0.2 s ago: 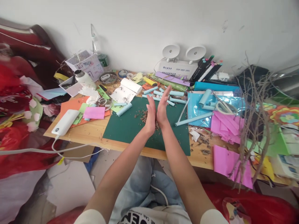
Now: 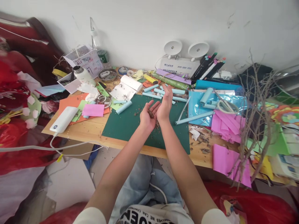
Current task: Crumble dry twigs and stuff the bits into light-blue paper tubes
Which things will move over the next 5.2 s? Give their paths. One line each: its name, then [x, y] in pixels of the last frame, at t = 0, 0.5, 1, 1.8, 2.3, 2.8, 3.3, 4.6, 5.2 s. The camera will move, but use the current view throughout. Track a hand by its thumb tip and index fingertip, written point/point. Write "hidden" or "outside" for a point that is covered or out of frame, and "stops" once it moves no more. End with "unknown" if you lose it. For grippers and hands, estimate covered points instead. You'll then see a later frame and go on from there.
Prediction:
left hand: [147, 103]/[152, 100] [149, 101]/[153, 99] [152, 107]/[151, 108] [155, 110]/[156, 106] [153, 110]/[154, 110] [154, 110]/[153, 110] [154, 109]/[156, 107] [148, 110]/[149, 110] [145, 109]/[148, 110]
right hand: [168, 94]/[165, 85] [154, 109]/[153, 104] [155, 109]/[153, 107] [157, 110]/[157, 104] [156, 110]/[155, 108] [155, 111]/[154, 110] [155, 110]/[159, 105] [156, 111]/[151, 110] [152, 109]/[148, 109]

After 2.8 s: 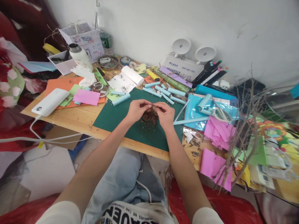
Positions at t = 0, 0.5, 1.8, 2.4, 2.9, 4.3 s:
left hand: [153, 106]/[152, 106] [153, 105]/[155, 103] [146, 105]/[148, 106] [143, 104]/[146, 105] [147, 103]/[148, 104] [148, 91]/[153, 99]
right hand: [153, 107]/[152, 106] [154, 107]/[158, 102] [154, 107]/[150, 105] [150, 105]/[146, 105] [154, 105]/[150, 103] [154, 103]/[153, 100]

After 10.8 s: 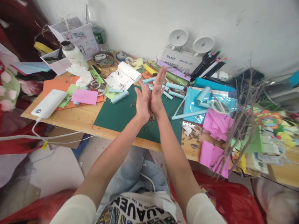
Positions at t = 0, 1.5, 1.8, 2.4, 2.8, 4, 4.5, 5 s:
left hand: [141, 87]/[152, 79] [152, 103]/[151, 100] [153, 103]/[153, 99] [148, 101]/[148, 101] [149, 103]/[151, 104] [149, 104]/[149, 101] stops
right hand: [154, 85]/[164, 65] [155, 102]/[154, 102] [154, 101]/[155, 100] [155, 102]/[156, 100] [154, 101]/[152, 101] [154, 101]/[153, 101] stops

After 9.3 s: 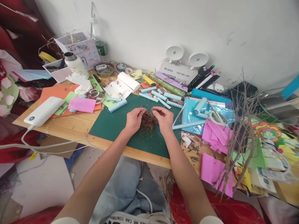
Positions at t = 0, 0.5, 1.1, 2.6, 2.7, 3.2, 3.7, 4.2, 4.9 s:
left hand: [144, 111]/[146, 111] [144, 111]/[145, 114] [145, 113]/[146, 109] [141, 108]/[143, 107] [135, 105]/[137, 105] [133, 110]/[139, 111] [135, 108]/[139, 107] [133, 110]/[138, 110] [142, 103]/[144, 105]
right hand: [153, 111]/[153, 108] [151, 112]/[149, 110] [149, 113]/[150, 109] [154, 110]/[150, 110] [156, 110]/[151, 109] [148, 107]/[140, 108] [166, 120]/[160, 119] [158, 111]/[154, 110] [148, 106]/[146, 104]

